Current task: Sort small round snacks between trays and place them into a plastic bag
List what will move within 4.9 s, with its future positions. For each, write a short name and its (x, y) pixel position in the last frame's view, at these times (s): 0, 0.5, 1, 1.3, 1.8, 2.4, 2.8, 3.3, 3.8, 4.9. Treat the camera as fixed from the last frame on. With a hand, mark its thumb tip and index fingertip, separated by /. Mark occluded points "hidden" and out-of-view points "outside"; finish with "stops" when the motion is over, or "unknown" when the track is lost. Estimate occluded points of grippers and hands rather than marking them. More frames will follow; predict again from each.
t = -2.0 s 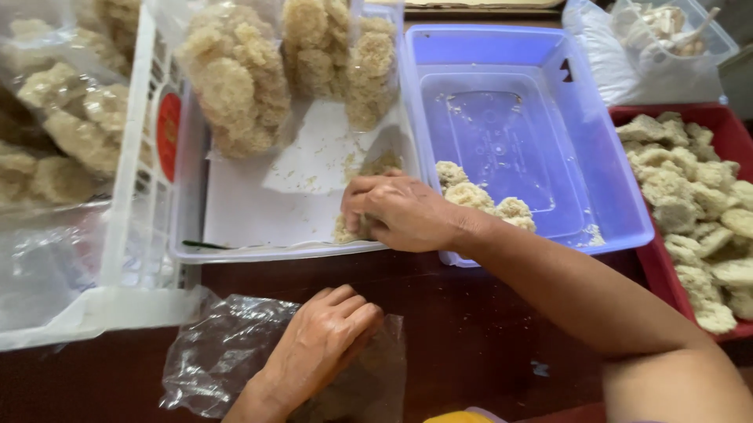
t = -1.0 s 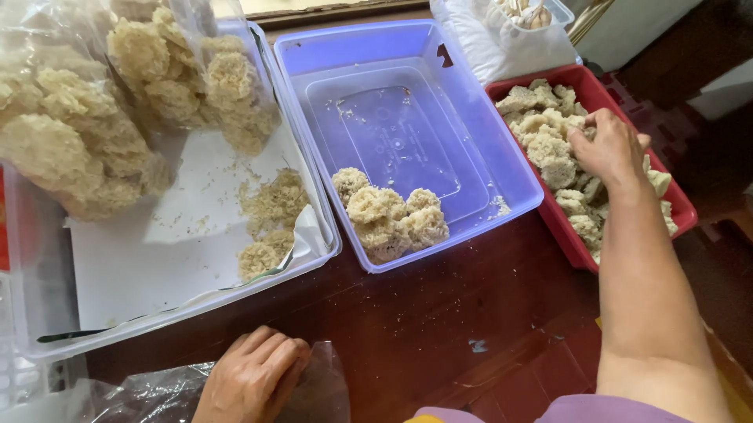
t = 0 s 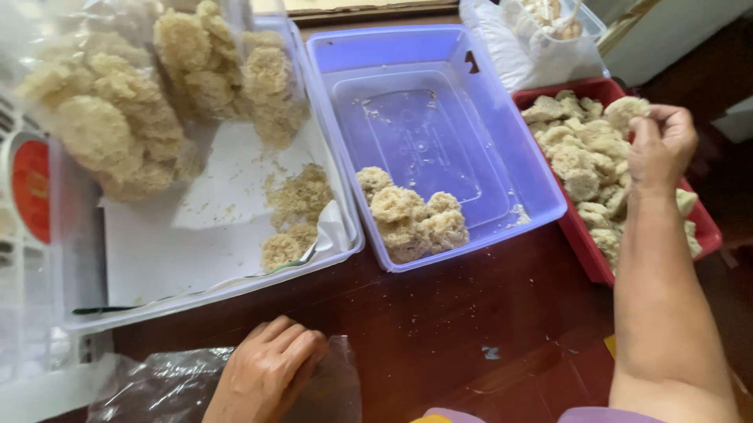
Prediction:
round rice cracker: (626, 113) (337, 163) (249, 262) (260, 261) stops
round rice cracker: hidden hidden hidden hidden hidden (531, 121) (539, 110) (327, 158) (232, 266) (242, 265)
left hand: (317, 359)/(319, 349) (310, 359)/(307, 352) (306, 372)/(305, 357) (313, 368)/(317, 356) (317, 358)/(318, 352) (319, 359)/(319, 353) (317, 358)/(316, 354) (300, 366)/(300, 356) (301, 373)/(304, 356) (321, 360)/(319, 355)
right hand: (642, 121)/(645, 114) (349, 159)/(335, 148) (247, 253)/(248, 247) (296, 210)/(298, 208) (558, 133)/(534, 112) (521, 123)/(524, 113) (545, 98)/(550, 102) (340, 169)/(324, 162) (259, 270)/(231, 272) (567, 110)/(572, 116)

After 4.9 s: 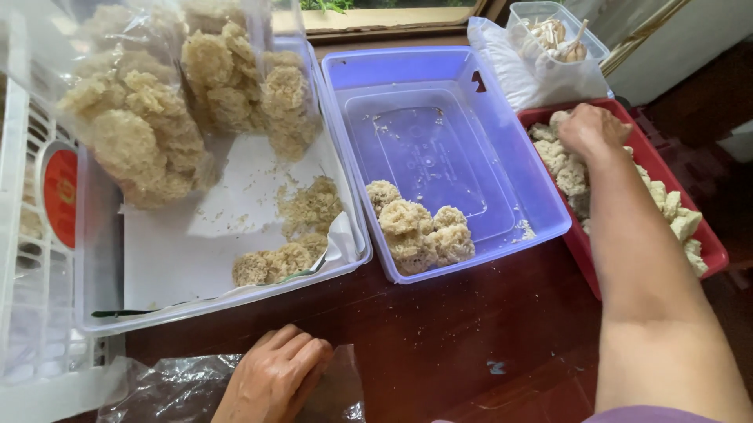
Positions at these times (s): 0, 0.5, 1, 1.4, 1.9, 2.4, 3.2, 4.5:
round rice cracker: (561, 121) (499, 95) (240, 243) (227, 275) stops
round rice cracker: hidden hidden hidden hidden hidden (588, 140) (542, 94) (169, 285)
left hand: (323, 365)/(322, 360) (312, 367)/(315, 353) (306, 371)/(302, 364) (306, 374)/(304, 366) (318, 373)/(318, 361) (323, 369)/(322, 361) (312, 370)/(313, 360) (309, 375)/(305, 368)
right hand: (570, 123)/(576, 129) (520, 88)/(513, 91) (235, 223)/(223, 221) (223, 264)/(228, 253) (497, 115)/(492, 111) (580, 157)/(581, 150) (556, 81)/(564, 89) (260, 264)/(227, 257)

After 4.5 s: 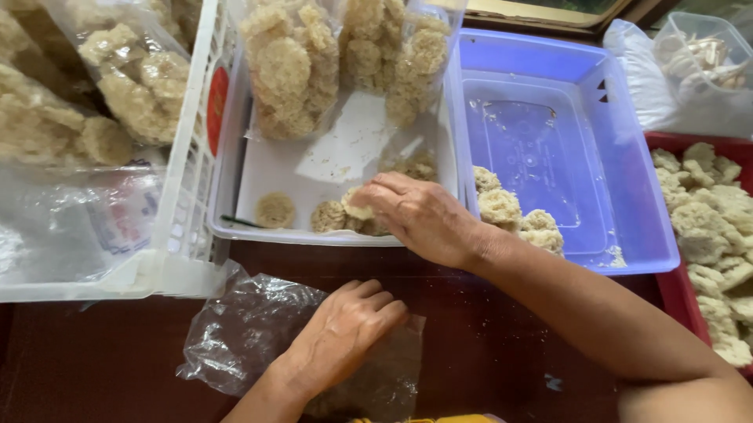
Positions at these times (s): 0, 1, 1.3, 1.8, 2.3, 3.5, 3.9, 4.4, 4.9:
round rice cracker: (359, 202) (343, 161) stops
round rice cracker: hidden hidden (746, 261) (490, 176) (384, 200) (381, 190) stops
round rice cracker: hidden hidden hidden hidden hidden (702, 241) (600, 175) (391, 216) (399, 216)
right hand: (379, 213)/(356, 197) (698, 259)/(725, 230) (742, 263)/outside (505, 201)/(518, 168) (417, 204)/(400, 196) (727, 250)/(732, 232) (603, 181)/(620, 158) (410, 218)/(404, 200) (501, 214)/(500, 192)

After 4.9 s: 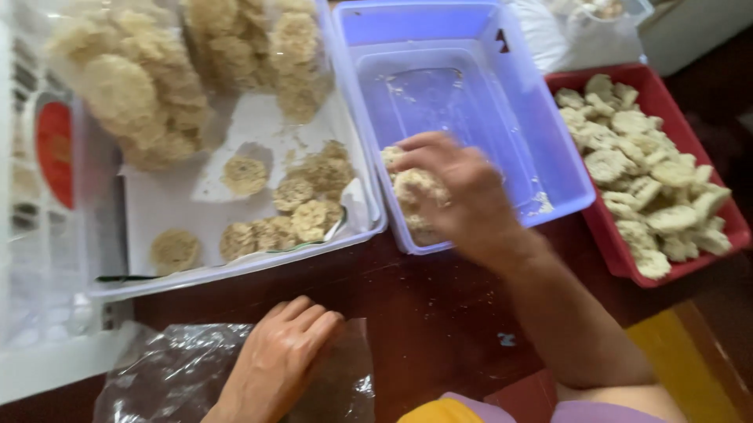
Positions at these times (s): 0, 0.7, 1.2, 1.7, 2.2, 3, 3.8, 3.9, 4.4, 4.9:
round rice cracker: hidden (647, 200) (649, 194) (340, 183) (199, 256) (210, 249) stops
round rice cracker: hidden hidden hidden hidden hidden hidden (574, 123) (505, 119) (256, 203) (261, 201)
left hand: (329, 344)/(336, 324) (340, 335)/(337, 331) (334, 340)/(332, 333) (323, 344)/(322, 333) (321, 339)/(320, 332) (336, 342)/(333, 336) (330, 338)/(328, 330) (329, 339)/(325, 330) (319, 340)/(316, 336) (320, 350)/(322, 332)
right hand: (406, 190)/(395, 170) (632, 201)/(650, 182) (663, 196)/(663, 179) (357, 196)/(352, 185) (230, 247)/(195, 271) (594, 148)/(589, 135) (581, 133)/(599, 106) (508, 125)/(519, 105) (276, 192)/(261, 191) (413, 188)/(398, 159)

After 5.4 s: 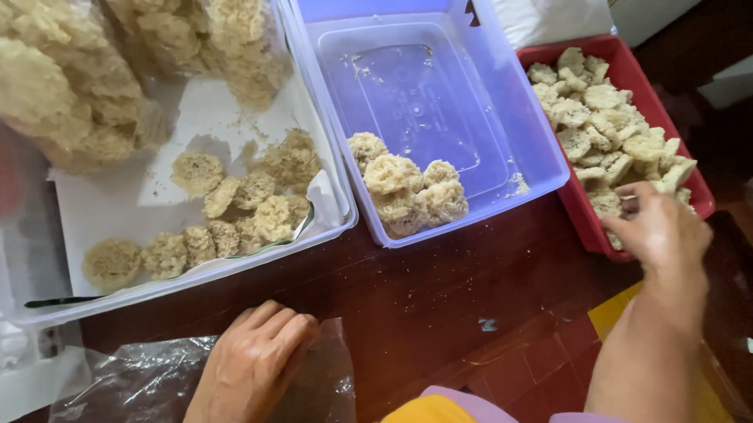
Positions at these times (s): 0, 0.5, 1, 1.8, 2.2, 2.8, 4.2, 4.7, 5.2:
round rice cracker: hidden (650, 185) (272, 165) (130, 258) stops
round rice cracker: hidden hidden hidden hidden hidden (603, 180) (170, 253) stops
left hand: (313, 342)/(309, 337) (308, 341)/(307, 332) (296, 342)/(292, 336) (295, 349)/(299, 332) (308, 342)/(304, 338) (313, 334)/(308, 332) (297, 347)/(299, 332) (307, 340)/(304, 334) (307, 337)/(304, 331)
right hand: (599, 219)/(624, 195) (634, 180)/(656, 156) (293, 173)/(263, 148) (181, 232)/(159, 217) (556, 118)/(542, 101) (611, 185)/(599, 170) (204, 249)/(191, 220) (594, 124)/(566, 93) (592, 134)/(577, 130)

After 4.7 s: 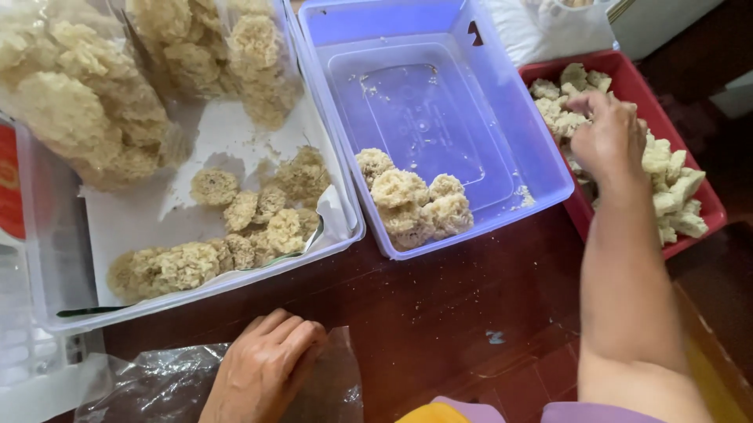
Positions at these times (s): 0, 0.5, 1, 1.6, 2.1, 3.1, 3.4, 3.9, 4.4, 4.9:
round rice cracker: hidden (582, 135) (450, 119) (111, 265) (117, 283) stops
round rice cracker: hidden hidden hidden hidden hidden (611, 158) (626, 160) (398, 149) (238, 253) (246, 250)
left hand: (320, 349)/(317, 343) (320, 346)/(317, 340) (312, 353)/(311, 342) (317, 343)/(302, 344) (308, 357)/(311, 339) (323, 348)/(322, 341) (321, 347)/(317, 343) (312, 353)/(310, 343) (301, 362)/(300, 350) (311, 358)/(312, 348)
right hand: (602, 135)/(573, 106) (601, 145)/(585, 141) (470, 133)/(460, 92) (112, 264)/(106, 249) (155, 277)/(131, 256) (604, 171)/(617, 145) (622, 170)/(640, 151) (409, 157)/(407, 138) (236, 244)/(226, 238) (420, 166)/(409, 153)

